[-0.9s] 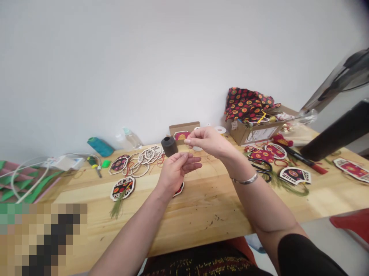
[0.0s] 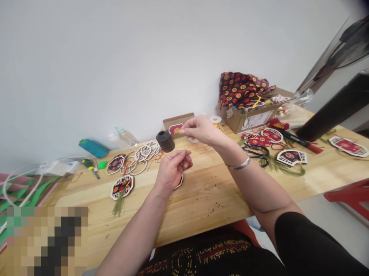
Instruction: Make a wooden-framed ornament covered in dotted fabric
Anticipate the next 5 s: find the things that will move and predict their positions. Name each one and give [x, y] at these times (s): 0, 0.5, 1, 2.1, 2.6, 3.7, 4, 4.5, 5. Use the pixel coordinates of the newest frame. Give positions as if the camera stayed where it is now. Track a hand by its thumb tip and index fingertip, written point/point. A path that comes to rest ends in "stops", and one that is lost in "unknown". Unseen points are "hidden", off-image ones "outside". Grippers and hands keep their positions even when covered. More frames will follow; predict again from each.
black scissors: [255, 153] [255, 153] [255, 153] [255, 153] [255, 153] [255, 153] [255, 153] [242, 153] [250, 155]
thin olive-green thread: [184, 143] [186, 142] [186, 142] [182, 152] [186, 158] [186, 172] [189, 174] [190, 172] [186, 171]
left hand: [189, 151]/[190, 153] [190, 151]/[190, 153] [189, 152]/[189, 154] [184, 151]/[186, 153] [183, 161]/[187, 164] [189, 172]/[189, 182] [191, 176]/[193, 175] [189, 174]/[190, 174] [185, 173]/[187, 172]
right hand: [179, 131]/[181, 135] [180, 130]/[185, 135] [182, 129]/[187, 134] [183, 149]/[184, 152] [188, 149]/[190, 156] [189, 174]/[191, 183] [192, 167]/[196, 176] [243, 149]/[241, 150] [262, 153]/[257, 155]

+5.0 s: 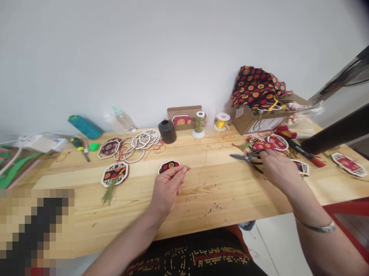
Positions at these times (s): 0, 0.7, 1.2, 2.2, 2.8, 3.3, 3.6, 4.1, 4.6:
black scissors: [254, 159] [216, 197] [212, 195] [233, 172] [248, 167] stops
thin olive-green thread: [189, 167] [186, 167] [187, 166] [187, 168] [211, 212] hidden hidden hidden [211, 210]
left hand: [189, 169]/[189, 168] [183, 171]/[186, 166] [184, 172]/[187, 166] [184, 172]/[187, 168] [207, 209]/[216, 213] [213, 249]/[225, 263] [213, 249]/[224, 261] [212, 247]/[225, 256] [210, 210]/[217, 214]
right hand: [267, 159]/[261, 160] [226, 195]/[208, 215] [218, 189]/[206, 214] [220, 176]/[232, 183] [249, 169]/[257, 174] [176, 189]/[175, 157] [177, 185]/[174, 157] [171, 180]/[169, 157] [172, 164]/[171, 151]

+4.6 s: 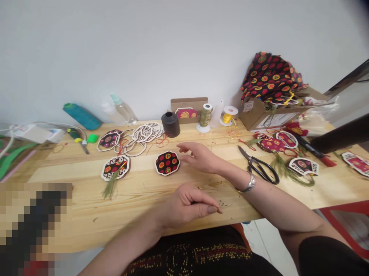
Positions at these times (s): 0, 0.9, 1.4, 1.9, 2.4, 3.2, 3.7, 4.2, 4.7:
wooden-framed ornament with black dotted fabric: [167, 163] [175, 160] [188, 152] stops
thin olive-green thread: [220, 210] [222, 221] [202, 173] [195, 168] [201, 168] [204, 184] [199, 188] [197, 190] [195, 195]
left hand: [219, 210]/[226, 215] [220, 220]/[227, 225] [202, 176]/[206, 176] [198, 170]/[199, 166] [200, 172]/[203, 175] [208, 182]/[204, 192] [201, 175]/[199, 177] stops
right hand: [176, 159]/[174, 146] [175, 169]/[168, 157] [191, 144]/[188, 148] [195, 169]/[194, 165] [202, 162]/[208, 166] [208, 192]/[203, 198] [204, 208]/[201, 216] [199, 222]/[199, 226] [193, 234]/[196, 236]

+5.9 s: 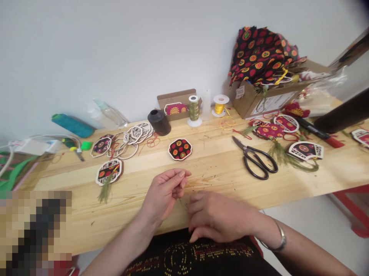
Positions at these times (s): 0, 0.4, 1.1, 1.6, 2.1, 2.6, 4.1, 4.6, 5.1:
black scissors: [254, 156] [251, 155] [229, 181] [218, 195] [214, 191] [215, 192] [255, 152] [261, 153] [261, 153]
thin olive-green thread: [184, 200] [184, 199] [177, 198] [178, 198] [179, 201] [180, 201] [177, 177] [176, 170] [183, 156]
left hand: [189, 172]/[190, 175] [186, 173]/[189, 176] [183, 170]/[186, 173] [182, 170]/[188, 171] [186, 176]/[190, 184] [186, 176]/[189, 185] [179, 152]/[182, 156] [181, 143]/[185, 147] [185, 146]/[188, 149]
right hand: [190, 243]/[195, 237] [252, 159]/[251, 156] [222, 193]/[220, 180] [205, 206]/[211, 203] [199, 201]/[212, 202] [202, 201]/[213, 202] [259, 158]/[262, 164] [186, 150]/[186, 149] [183, 152]/[182, 152]

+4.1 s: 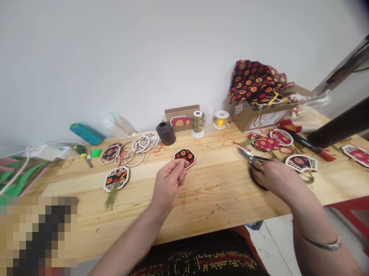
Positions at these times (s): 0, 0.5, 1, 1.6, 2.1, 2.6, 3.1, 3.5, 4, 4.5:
thin olive-green thread: [184, 184] [185, 177] [190, 164] [191, 162] [192, 162] [194, 163] [193, 162] stops
left hand: [187, 160]/[189, 165] [190, 152]/[192, 156] [192, 155]/[194, 158] [195, 158]/[197, 161] [195, 160]/[199, 164] [196, 163]/[199, 173] [192, 159]/[201, 163] [199, 163]/[201, 166] [196, 162]/[198, 168] [197, 163]/[199, 173]
right hand: [259, 169]/[262, 174] [193, 159]/[193, 158] [190, 160]/[189, 161] [193, 155]/[192, 161] [191, 158]/[193, 158] [192, 162]/[194, 162] [194, 157]/[198, 161] [194, 157]/[198, 162] [195, 159]/[194, 160] [193, 159]/[197, 162]

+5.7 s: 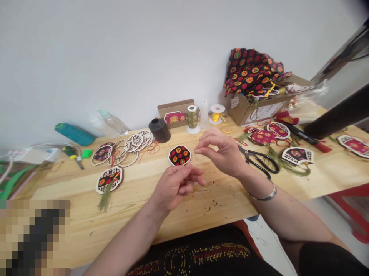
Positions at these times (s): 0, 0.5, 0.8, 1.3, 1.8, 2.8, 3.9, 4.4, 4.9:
black scissors: [257, 159] [257, 159] [257, 159] [257, 159] [257, 159] [247, 156] [209, 157] [207, 164] [207, 164]
thin olive-green thread: [193, 159] [189, 165] [187, 168] [185, 177] [186, 183] [183, 187] [178, 182] stops
left hand: [196, 163]/[202, 174] [193, 161]/[189, 168] [189, 159]/[189, 162] [189, 158]/[189, 160] [190, 159]/[190, 160] [188, 157]/[189, 160] [183, 155]/[184, 157] [184, 158]/[186, 162] [184, 159]/[185, 167]
right hand: [195, 148]/[198, 154] [190, 167]/[193, 175] [194, 177]/[195, 187] [192, 199]/[198, 207] [193, 211]/[197, 220] [239, 161]/[234, 166] [203, 173]/[216, 165] [199, 179]/[214, 172] [200, 177]/[211, 172]

